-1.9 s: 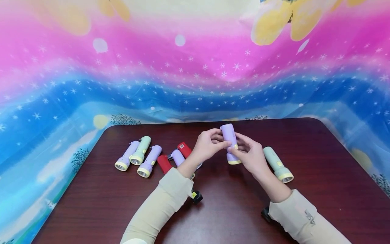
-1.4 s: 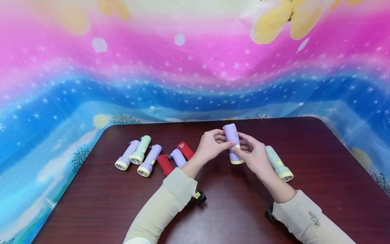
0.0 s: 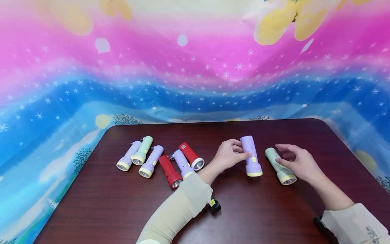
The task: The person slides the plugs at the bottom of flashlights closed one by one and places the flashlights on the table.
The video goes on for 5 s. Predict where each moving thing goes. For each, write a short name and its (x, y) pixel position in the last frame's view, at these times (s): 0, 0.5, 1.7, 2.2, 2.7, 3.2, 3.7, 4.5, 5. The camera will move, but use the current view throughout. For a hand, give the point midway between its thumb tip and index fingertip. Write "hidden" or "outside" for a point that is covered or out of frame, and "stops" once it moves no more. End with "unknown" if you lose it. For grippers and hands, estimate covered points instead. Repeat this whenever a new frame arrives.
purple flashlight with yellow rim: (251, 156) (262, 161) (268, 166) (267, 166) stops
left hand: (250, 150) (261, 155) (267, 159) (266, 162) (264, 160) (263, 158) (255, 149) (221, 132) (194, 132)

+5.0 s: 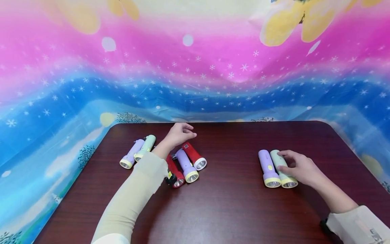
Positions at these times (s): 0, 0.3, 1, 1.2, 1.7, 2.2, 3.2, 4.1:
red flashlight with white rim: (194, 156) (194, 156) (195, 156) (196, 156) (197, 156) (198, 153) (200, 151) (202, 150)
left hand: (197, 132) (190, 138) (191, 147) (191, 149) (191, 149) (191, 145) (194, 139) (201, 137)

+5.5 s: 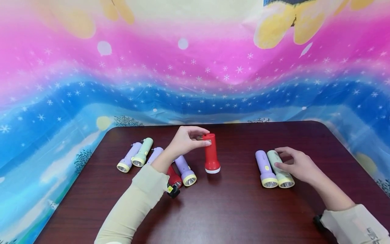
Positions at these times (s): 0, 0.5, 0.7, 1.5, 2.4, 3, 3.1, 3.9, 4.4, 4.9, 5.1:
red flashlight with white rim: (211, 153) (216, 154) (219, 153) (227, 154) (229, 153) (229, 153) (228, 153) (228, 155) (227, 156) stops
left hand: (211, 138) (217, 138) (220, 137) (228, 137) (230, 136) (229, 136) (229, 137) (228, 139) (228, 140) stops
right hand: (278, 158) (268, 150) (264, 149) (237, 154) (231, 155) (230, 153) (230, 153) (230, 154) (230, 155) (229, 157) (228, 158)

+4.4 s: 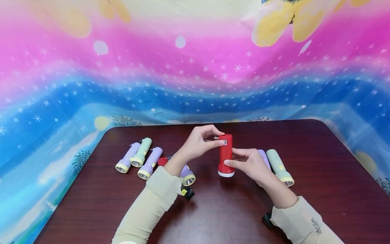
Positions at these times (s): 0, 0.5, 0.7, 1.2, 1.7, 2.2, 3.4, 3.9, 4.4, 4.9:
red flashlight with white rim: (226, 156) (225, 157) (224, 158) (224, 159) (224, 160) (226, 156) (232, 146) (234, 147) (236, 151) (239, 153)
left hand: (226, 140) (226, 141) (226, 142) (227, 144) (226, 144) (228, 139) (233, 140) (234, 141) (236, 143) (239, 147)
right hand: (229, 155) (228, 157) (227, 158) (226, 159) (226, 159) (229, 155) (236, 146) (238, 147) (255, 147) (269, 154)

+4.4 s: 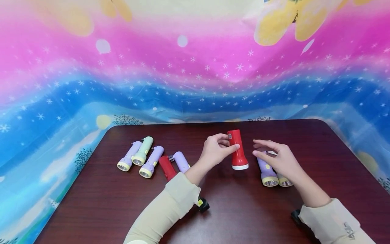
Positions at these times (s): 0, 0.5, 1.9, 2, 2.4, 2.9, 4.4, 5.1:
red flashlight with white rim: (238, 150) (241, 153) (252, 163) (253, 163) (253, 165) stops
left hand: (237, 142) (240, 146) (253, 157) (253, 157) (254, 158) (253, 157) (251, 156) (230, 146)
right hand: (256, 147) (271, 154) (264, 166) (264, 165) (264, 165) (263, 166) (263, 165) (255, 166)

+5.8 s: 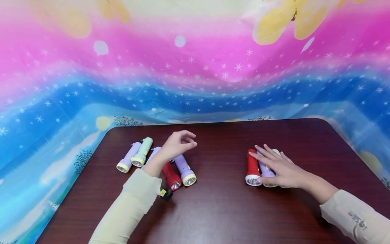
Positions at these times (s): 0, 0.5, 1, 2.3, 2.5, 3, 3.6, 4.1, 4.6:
purple flashlight with yellow rim: (185, 170) (185, 170) (184, 169) (189, 171) (189, 169) (191, 169) (195, 171) (199, 170) (207, 169)
left hand: (198, 142) (182, 150) (182, 158) (183, 160) (183, 157) (187, 155) (195, 155) (201, 154) (207, 151)

